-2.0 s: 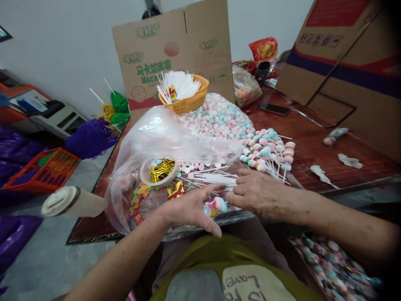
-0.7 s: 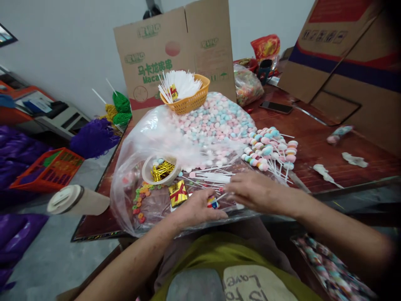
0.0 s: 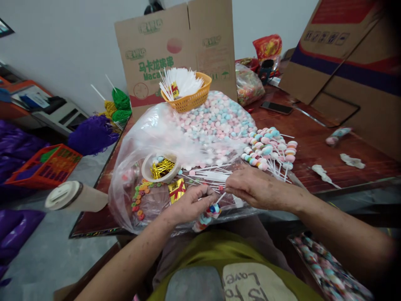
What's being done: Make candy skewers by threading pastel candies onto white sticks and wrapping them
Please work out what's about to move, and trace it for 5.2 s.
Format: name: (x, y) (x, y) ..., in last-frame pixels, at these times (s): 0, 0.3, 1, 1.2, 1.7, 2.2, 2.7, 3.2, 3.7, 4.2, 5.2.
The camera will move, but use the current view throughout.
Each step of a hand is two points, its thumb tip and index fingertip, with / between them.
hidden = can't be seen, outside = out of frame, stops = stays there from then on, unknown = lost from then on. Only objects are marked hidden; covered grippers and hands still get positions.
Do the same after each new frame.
pastel candy skewer in clear wrapper: (207, 216) (210, 206) (211, 203) (199, 202) (207, 195) (194, 224) (179, 223) (141, 227) (145, 219) (170, 211) (173, 239)
gold twist tie: hidden hidden hidden hidden hidden hidden hidden (153, 165) (145, 194) (191, 171) (180, 217)
left hand: (219, 198)/(215, 204) (214, 194)/(215, 193) (211, 188)/(210, 196) (199, 185)/(204, 186) (205, 191)/(204, 202) (208, 201)/(207, 209) (193, 223)/(190, 230) (144, 203)/(150, 207) (145, 196)/(150, 196) (173, 187)/(175, 189) (175, 217)/(184, 213)
right hand: (229, 190)/(238, 195) (229, 186)/(237, 192) (215, 195)/(217, 199) (214, 185)/(223, 193) (209, 192)/(212, 190) (204, 187)/(210, 196) (201, 214)/(200, 217) (156, 170)/(159, 170) (146, 188)/(151, 194) (189, 175)/(190, 179) (179, 218)/(182, 227)

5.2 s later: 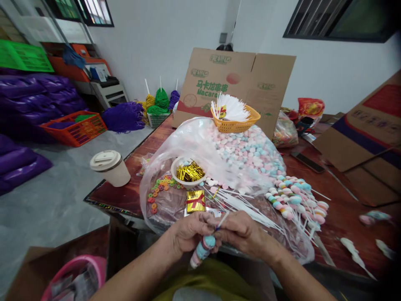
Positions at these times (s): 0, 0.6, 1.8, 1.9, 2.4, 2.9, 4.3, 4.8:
pastel candy skewer: hidden hidden hidden hidden hidden (300, 201) (262, 223) (262, 230)
clear printed candy wrapper: hidden hidden (219, 218) (225, 216) (240, 218) (242, 204) (234, 217) (240, 222)
left hand: (215, 227)/(215, 227) (194, 189)/(218, 209) (220, 207)/(217, 210) (225, 206)/(221, 209) (241, 220)/(235, 224) (233, 209)/(232, 216) (233, 213)/(224, 215) (232, 214)/(224, 215)

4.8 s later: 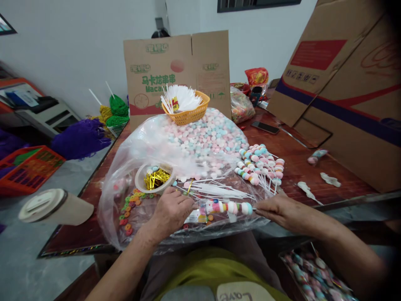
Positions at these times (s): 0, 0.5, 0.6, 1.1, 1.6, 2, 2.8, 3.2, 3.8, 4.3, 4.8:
pastel candy skewer: (228, 208) (228, 214) (228, 216) (218, 217) (209, 217) (202, 217) (192, 230) (185, 242) hidden hidden (157, 233)
clear printed candy wrapper: (206, 210) (209, 216) (209, 216) (214, 218) (207, 217) (202, 217) (192, 230) (185, 242) hidden hidden (157, 233)
left hand: (196, 206)/(191, 210) (205, 211)/(196, 216) (205, 211)/(198, 215) (222, 234)/(213, 222) (221, 230)/(218, 220) (199, 217)/(204, 223) (196, 215)/(200, 220) (200, 223)/(199, 236) (176, 234)/(181, 233) (176, 221)/(177, 221) (163, 207)/(165, 210)

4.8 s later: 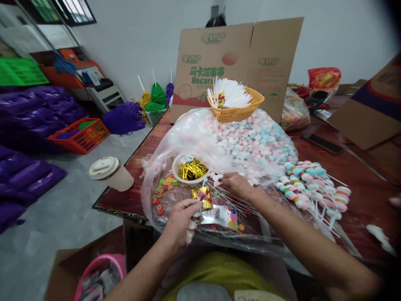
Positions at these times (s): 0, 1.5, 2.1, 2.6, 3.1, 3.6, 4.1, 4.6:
pastel candy skewer: (192, 224) (215, 248) (215, 235) (229, 198) (209, 269) (223, 203) (281, 223) hidden
clear printed candy wrapper: (192, 224) (215, 248) (215, 235) (229, 198) (209, 269) (223, 203) (281, 223) hidden
gold twist tie: (221, 181) (221, 223) (224, 202) (219, 215) (213, 228) hidden hidden hidden
left hand: (202, 201)/(201, 204) (221, 230)/(222, 225) (226, 210)/(221, 208) (220, 205)/(214, 197) (193, 186)/(220, 209) (237, 229)/(234, 244) (268, 236)/(255, 246) (227, 204)/(223, 204)
right hand: (224, 183)/(226, 187) (224, 232)/(219, 241) (229, 212)/(223, 216) (236, 208)/(234, 216) (224, 223)/(229, 235) (224, 233)/(229, 241) (268, 227)/(258, 217) outside

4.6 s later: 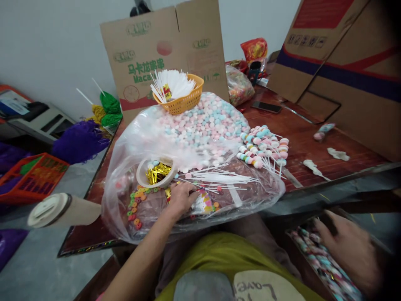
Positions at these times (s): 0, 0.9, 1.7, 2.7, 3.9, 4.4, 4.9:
pastel candy skewer: hidden hidden (262, 152) (214, 164) stops
clear printed candy wrapper: (200, 203) (213, 187) (207, 176) (186, 154) (176, 197) (175, 191) (178, 187)
gold and red foil packet: (169, 194) (169, 194) (169, 194) (169, 194) (169, 194) (180, 190) (185, 190)
left hand: (198, 192)/(197, 193) (213, 186)/(213, 191) (205, 173)/(207, 179) (182, 161)/(186, 163) (167, 199)/(167, 202) (175, 193)/(168, 189) (181, 186)/(179, 186)
right hand: (322, 223)/(324, 225) (220, 178)/(226, 187) (263, 147)/(263, 150) (201, 210)/(205, 218) (198, 192)/(194, 197) (191, 199)/(188, 199) (192, 198)/(190, 197)

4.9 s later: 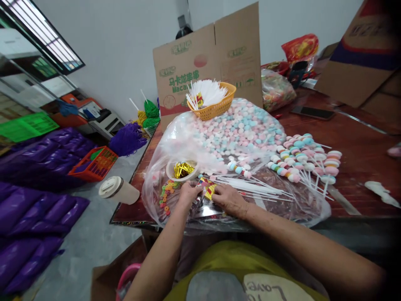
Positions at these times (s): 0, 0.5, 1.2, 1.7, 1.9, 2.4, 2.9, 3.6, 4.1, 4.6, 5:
pastel candy skewer: (239, 169) (239, 169) (239, 169) (239, 169) (239, 169) (255, 172) (265, 191) (260, 207) (247, 213) (243, 210) (247, 222)
clear printed candy wrapper: (202, 187) (199, 203) (219, 202) (228, 199) (224, 198) (221, 191) (228, 199) (237, 207) (243, 213) (237, 211) (242, 221)
gold and red foil packet: (209, 191) (209, 201) (204, 199) (200, 196) stops
left hand: (205, 187)/(203, 186) (204, 202)/(199, 203) (221, 201)/(217, 192) (233, 206)/(229, 206) (222, 195)/(223, 202) (215, 194)/(222, 191) (223, 199)/(228, 203) (234, 204)/(236, 205) (262, 235)/(257, 208) (251, 241)/(241, 227) (256, 251)/(246, 233)
right hand: (214, 200)/(212, 199) (215, 197)/(213, 195) (224, 198)/(226, 202) (233, 194)/(239, 205) (242, 177)/(247, 189) (282, 173)/(269, 169) (316, 187)/(289, 181) (314, 207)/(291, 202) (268, 212)/(262, 218) (272, 205)/(266, 208) (275, 225)/(273, 227)

